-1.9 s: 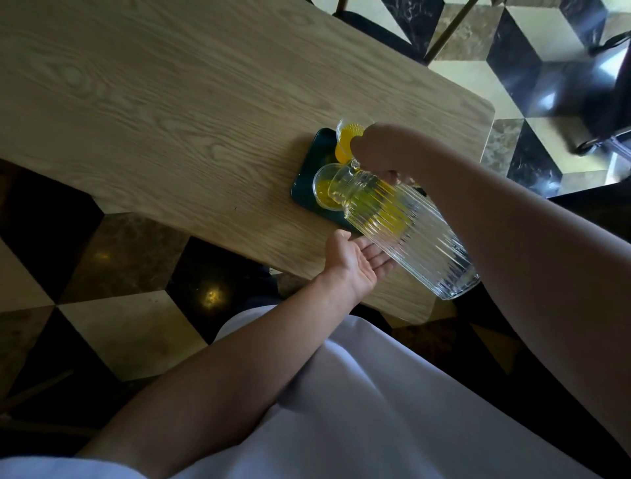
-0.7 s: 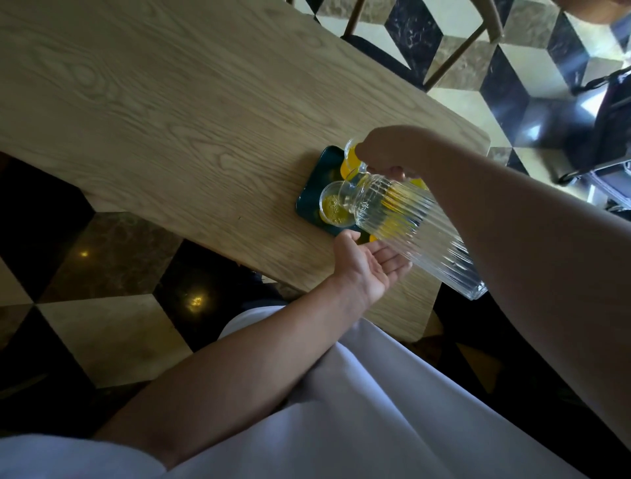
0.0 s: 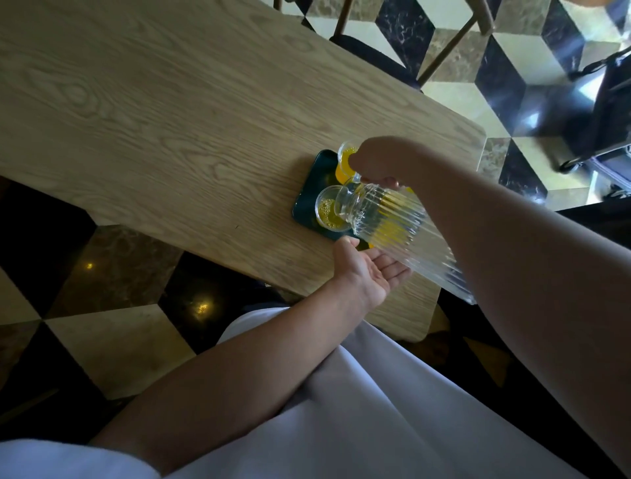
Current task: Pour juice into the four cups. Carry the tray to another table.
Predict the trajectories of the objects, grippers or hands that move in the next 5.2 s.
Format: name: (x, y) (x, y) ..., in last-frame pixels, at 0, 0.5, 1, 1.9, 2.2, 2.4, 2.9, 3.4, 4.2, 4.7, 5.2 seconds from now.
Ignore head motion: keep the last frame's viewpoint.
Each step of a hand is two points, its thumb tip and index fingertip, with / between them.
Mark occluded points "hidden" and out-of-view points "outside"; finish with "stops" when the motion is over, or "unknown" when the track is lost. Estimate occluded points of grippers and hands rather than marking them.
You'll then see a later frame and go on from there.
clear ribbed glass pitcher: (409, 237) (415, 249) (420, 252) (302, 91) (266, 74) (266, 81) (265, 91) (262, 87) (269, 90) stops
left hand: (362, 240)/(400, 247) (364, 245)/(396, 257) (365, 244)/(396, 255) (248, 96)/(273, 101) (226, 83)/(241, 78) (214, 78)/(239, 87) (214, 90)/(236, 94) (217, 64)/(240, 83) (326, 174)/(341, 182) (323, 180)/(334, 184) (309, 180)/(311, 175)
right hand: (366, 165)/(368, 177) (381, 168)/(383, 182) (387, 161)/(393, 178) (344, 41)/(344, 60) (302, 39)/(306, 51) (306, 60)/(307, 75) (301, 72)/(303, 84) (302, 62)/(297, 82) (420, 191)/(415, 187) (440, 253)/(438, 247) (427, 240)/(426, 235)

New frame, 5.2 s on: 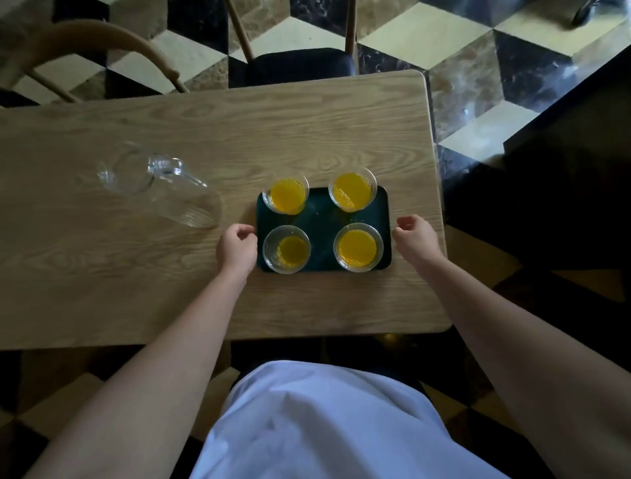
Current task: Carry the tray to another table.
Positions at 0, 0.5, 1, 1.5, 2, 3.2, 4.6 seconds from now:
dark green tray with cups: (323, 229) (324, 230) (326, 231) (328, 237) (322, 241) (113, 381) outside
left hand: (251, 236)/(254, 227) (259, 226)/(252, 217) (260, 229)/(255, 218) (260, 238)/(255, 226) (247, 260)/(247, 246) (20, 469)/(11, 448) outside
right hand: (397, 227)/(399, 219) (386, 223)/(386, 215) (385, 225)/(388, 211) (389, 229)/(390, 214) (395, 217)/(394, 200) (168, 325)/(153, 301) outside

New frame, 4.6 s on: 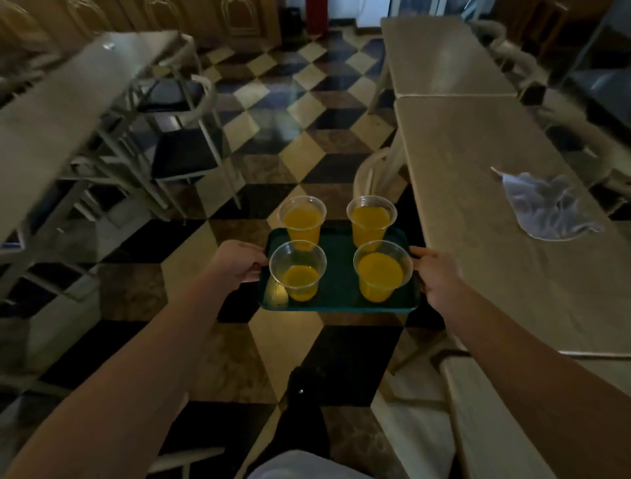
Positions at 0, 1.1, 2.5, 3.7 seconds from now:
dark green tray with cups: (339, 269) (301, 110) (321, 51) (386, 20)
left hand: (266, 263)/(269, 257) (256, 101)/(258, 101) (292, 43)/(295, 42) (369, 11)/(372, 8)
right hand: (402, 259)/(404, 249) (340, 107)/(343, 102) (349, 51)/(354, 48) (407, 25)/(411, 26)

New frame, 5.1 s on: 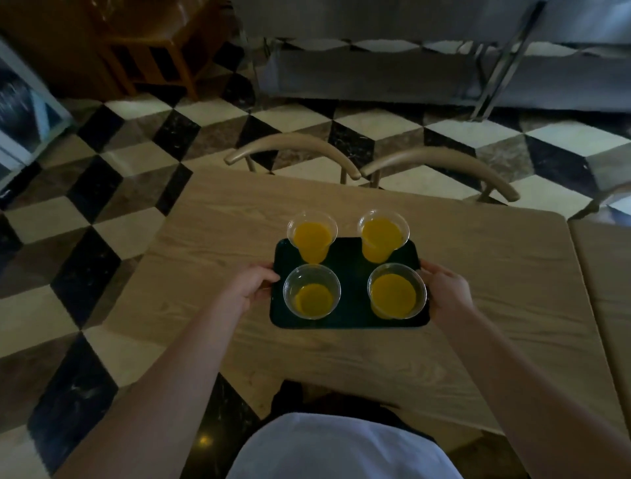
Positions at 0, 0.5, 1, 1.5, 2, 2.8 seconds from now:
dark green tray with cups: (349, 282) (334, 279) (343, 296) stops
left hand: (278, 281)/(283, 272) (269, 266)/(274, 255) (284, 284)/(289, 272) (289, 280)/(291, 269) stops
right hand: (418, 277)/(419, 264) (400, 288)/(402, 273) (402, 301)/(405, 287) (399, 296)/(402, 284) (396, 293)/(400, 282) (395, 300)/(398, 289)

